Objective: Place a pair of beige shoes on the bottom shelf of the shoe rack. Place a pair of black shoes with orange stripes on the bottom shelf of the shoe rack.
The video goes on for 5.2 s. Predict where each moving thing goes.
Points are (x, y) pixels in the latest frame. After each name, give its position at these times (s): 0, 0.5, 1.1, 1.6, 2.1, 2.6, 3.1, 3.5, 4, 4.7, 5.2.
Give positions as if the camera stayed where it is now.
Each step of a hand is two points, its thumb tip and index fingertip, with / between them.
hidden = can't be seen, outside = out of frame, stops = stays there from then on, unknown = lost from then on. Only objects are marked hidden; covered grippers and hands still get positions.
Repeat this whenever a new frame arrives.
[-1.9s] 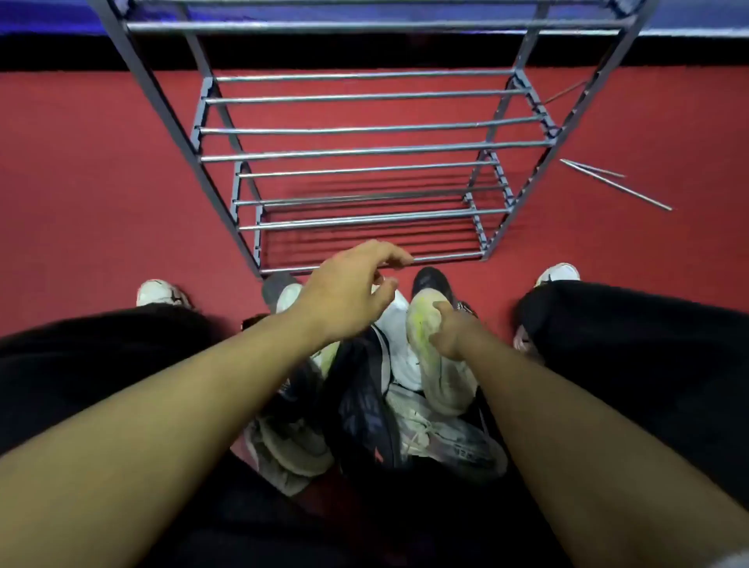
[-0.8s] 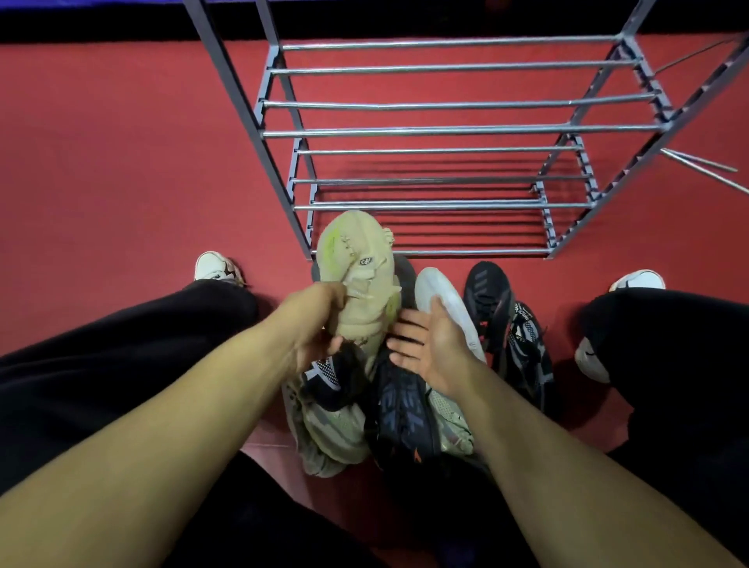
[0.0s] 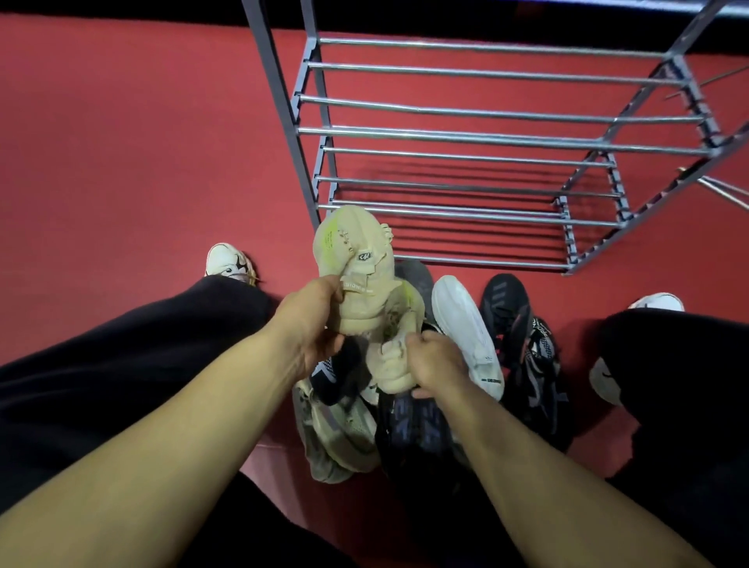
beige shoe with lime accent: (355, 268) (379, 316) (387, 229) (373, 213) stops
beige shoe with lime accent: (396, 337) (448, 337) (438, 228) (410, 214) stops
black shoe with orange stripe: (414, 281) (414, 281) (414, 281) (414, 281) (414, 281) (396, 292) (445, 266) (482, 373) (487, 363) (431, 348) (422, 348)
black shoe with blue lettering: (344, 272) (344, 272) (344, 272) (344, 272) (340, 278) (337, 284) (357, 208) (377, 355) (381, 357) (377, 370) (377, 370)
left hand: (343, 299)/(344, 297) (363, 349)/(379, 343) (374, 271)/(384, 250) (366, 245)/(366, 244) (368, 261)/(344, 252) (335, 277)/(306, 272) (380, 231)/(346, 205) (377, 461)/(383, 424) (393, 373)/(393, 358) (411, 374)/(415, 372) (403, 366)/(405, 370)
right hand: (409, 334)/(404, 351) (457, 360)/(455, 341) (454, 257)/(447, 239) (418, 236)/(415, 238) (399, 283)/(429, 272) (397, 323)/(421, 281) (442, 304)/(470, 234) (516, 398)/(491, 370) (492, 372)/(503, 372) (512, 333)/(505, 347) (493, 366)/(504, 372)

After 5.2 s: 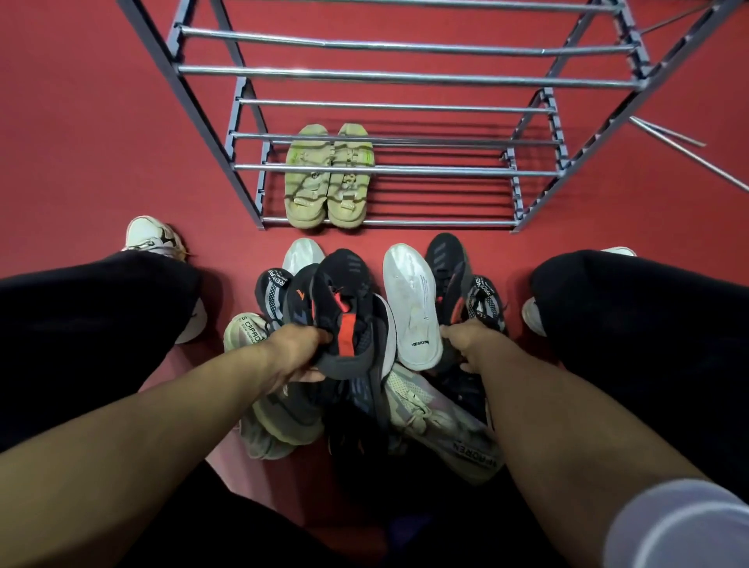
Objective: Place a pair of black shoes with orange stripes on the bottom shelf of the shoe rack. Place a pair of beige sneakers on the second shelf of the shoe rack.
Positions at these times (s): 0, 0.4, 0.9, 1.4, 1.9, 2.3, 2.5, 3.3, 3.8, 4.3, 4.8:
black shoe with orange stripe: (344, 314) (342, 310) (333, 320) (354, 288) (415, 193) (415, 172) (418, 174) (414, 180) stops
black shoe with orange stripe: (448, 285) (450, 275) (403, 324) (429, 283) (471, 195) (462, 175) stops
beige lace-up sneaker: (442, 422) (442, 422) (442, 422) (442, 422) (442, 422) (442, 422) (442, 422) (442, 422) (430, 420) (483, 376) (378, 309)
left hand: (331, 335)/(334, 338) (325, 322)/(330, 332) (325, 324)/(329, 331) (335, 321)/(339, 308) (400, 226)/(401, 223) (414, 202)/(397, 202) (406, 207)/(393, 204) (395, 268)/(403, 269) (333, 344)/(343, 340) (273, 352)/(277, 336) (279, 353)/(239, 352)
right hand: (433, 329)/(446, 334) (482, 283)/(494, 301) (415, 364)/(415, 363) (452, 328)/(436, 311) (482, 229)/(476, 214) (479, 207)/(480, 192) (476, 213)/(477, 199) (432, 308)/(434, 286) (436, 406)/(437, 392) (440, 345)/(454, 334) (411, 298)/(421, 315)

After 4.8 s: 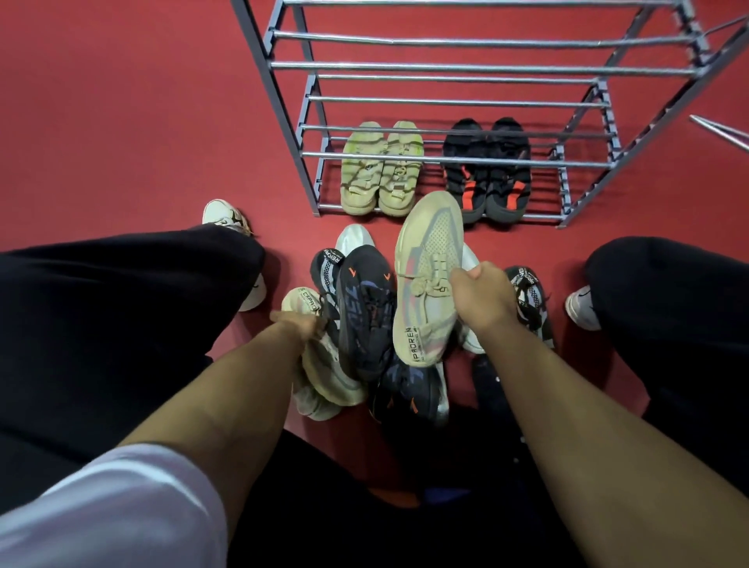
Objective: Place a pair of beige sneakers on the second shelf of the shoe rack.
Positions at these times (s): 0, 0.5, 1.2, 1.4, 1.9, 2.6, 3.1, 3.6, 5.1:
beige lace-up sneaker: (427, 279) (412, 306) (393, 335) (393, 335) (393, 335) (399, 321) (371, 261) (353, 154) (356, 105)
beige lace-up sneaker: (322, 348) (304, 242) (395, 251) (414, 232) (464, 226) (474, 247) (463, 232) (436, 148) (405, 107)
left hand: (331, 321)/(294, 320) (287, 207)/(266, 212) (367, 249)/(318, 261) (388, 244)/(366, 254) (416, 231)/(424, 243) (394, 335)/(375, 347) (357, 274)/(356, 286) (340, 178)/(347, 195) (396, 221)/(397, 212)
right hand: (458, 271)/(467, 286) (437, 293)/(432, 305) (402, 289)/(410, 296) (400, 242)/(413, 246) (479, 220)/(463, 223) (465, 278)/(466, 259) (468, 276)/(464, 257) (446, 185)/(440, 162) (464, 308)/(462, 302)

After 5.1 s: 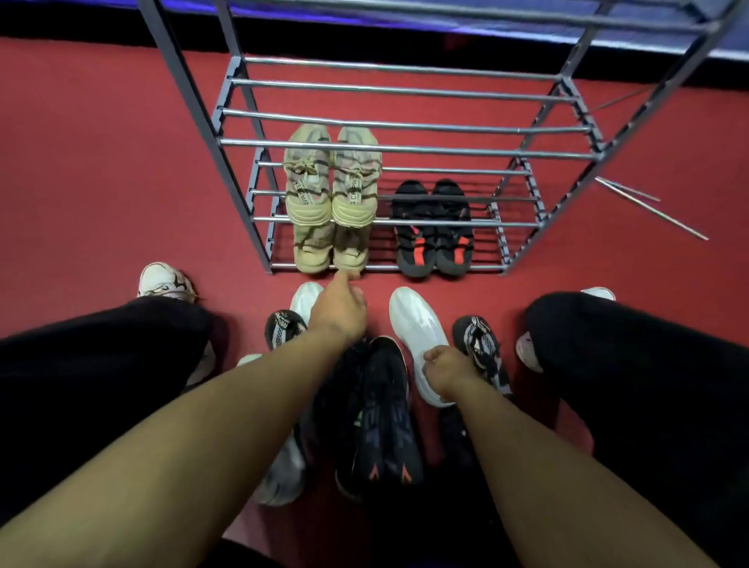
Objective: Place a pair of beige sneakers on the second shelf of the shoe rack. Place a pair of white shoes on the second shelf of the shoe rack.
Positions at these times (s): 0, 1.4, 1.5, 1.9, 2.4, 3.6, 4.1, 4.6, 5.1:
white shoe with black lettering: (420, 342) (414, 345) (415, 343) (420, 340) (409, 303) (360, 313) (367, 321) (403, 313) (419, 352)
white shoe with black lettering: (307, 300) (307, 300) (307, 300) (307, 300) hidden (316, 302) (304, 318) (295, 331) (350, 372)
white sneaker with green heel mark: (276, 451) hidden hidden (235, 345) (338, 354) (380, 397) stops
right hand: (426, 366)/(423, 359) (427, 373)/(433, 378) (429, 365)/(432, 373) (432, 353)/(422, 352) (436, 346)/(417, 325) (387, 345)/(381, 355) (390, 345)/(386, 355) (428, 329)/(416, 330) (433, 380)/(425, 375)

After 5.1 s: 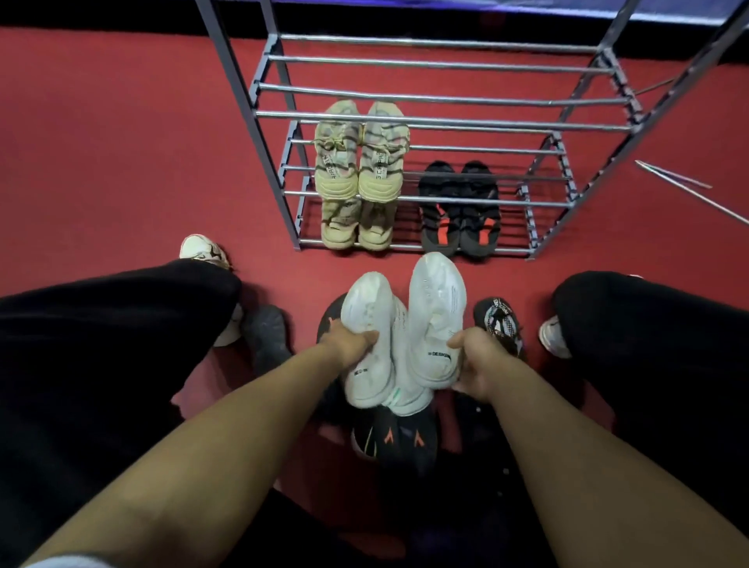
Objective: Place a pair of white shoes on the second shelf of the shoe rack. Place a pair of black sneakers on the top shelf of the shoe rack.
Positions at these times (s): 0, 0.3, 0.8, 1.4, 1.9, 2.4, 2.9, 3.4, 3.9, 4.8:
white shoe with black lettering: (435, 319) (421, 321) (441, 276) (516, 189) (515, 157) (509, 156) stops
white shoe with black lettering: (369, 338) (359, 341) (366, 276) (449, 184) (463, 152) stops
black sneaker with grey mesh pattern: (500, 326) (500, 326) (500, 326) (500, 326) (500, 326) (500, 326) (500, 326) (500, 326) (502, 328) (366, 258)
left hand: (382, 333)/(355, 336) (368, 366)/(365, 355) (357, 293)/(358, 293) (450, 195)/(446, 199) (460, 162)/(443, 164) (467, 171)/(443, 174) (440, 198)/(450, 198) (419, 310)/(430, 305) (387, 298)/(397, 287) (356, 246)/(354, 260)
right hand: (449, 349)/(441, 346) (433, 338)/(425, 340) (452, 288)/(441, 287) (540, 205)/(522, 192) (541, 183)/(535, 166) (535, 175)/(527, 161) (525, 206)/(527, 191) (480, 350)/(475, 341) (488, 340)/(495, 329) (404, 260)/(390, 258)

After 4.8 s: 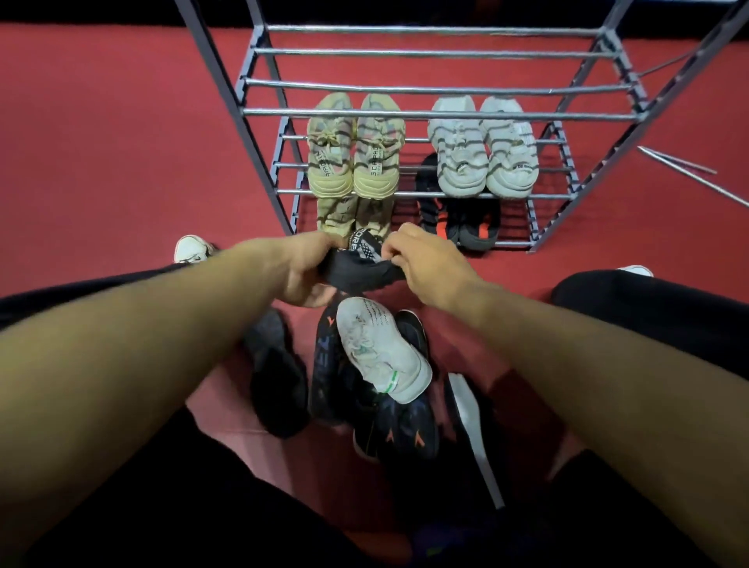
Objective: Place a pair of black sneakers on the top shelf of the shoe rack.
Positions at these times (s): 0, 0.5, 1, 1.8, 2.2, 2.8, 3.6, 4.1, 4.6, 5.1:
white sneaker with green heel mark: (383, 348) (378, 349) (469, 316) (467, 332) stops
black sneaker with grey mesh pattern: (362, 262) (318, 274) (319, 271) (277, 246) (271, 240) (312, 270) (321, 261) (347, 251) (351, 188) (322, 58)
black sneaker with grey mesh pattern: (276, 375) (276, 375) (276, 375) (276, 375) (277, 372) (395, 344) (391, 335) (412, 270) (436, 182) (439, 123)
left hand: (351, 248)/(350, 263) (308, 284)/(317, 285) (307, 284)/(322, 278) (265, 267)/(281, 261) (263, 256)/(272, 253) (302, 289)/(310, 286) (308, 281)/(316, 280) (338, 268)/(342, 268) (335, 235)/(346, 219) (308, 98)/(327, 91)
right hand: (401, 261)/(387, 259) (397, 365)/(406, 370) (491, 338)/(489, 341) (279, 390)/(288, 368) (267, 365)/(289, 362) (423, 360)/(422, 344) (342, 354)/(342, 372) (421, 295)/(423, 301) (458, 215)/(446, 222) (484, 187)/(460, 202)

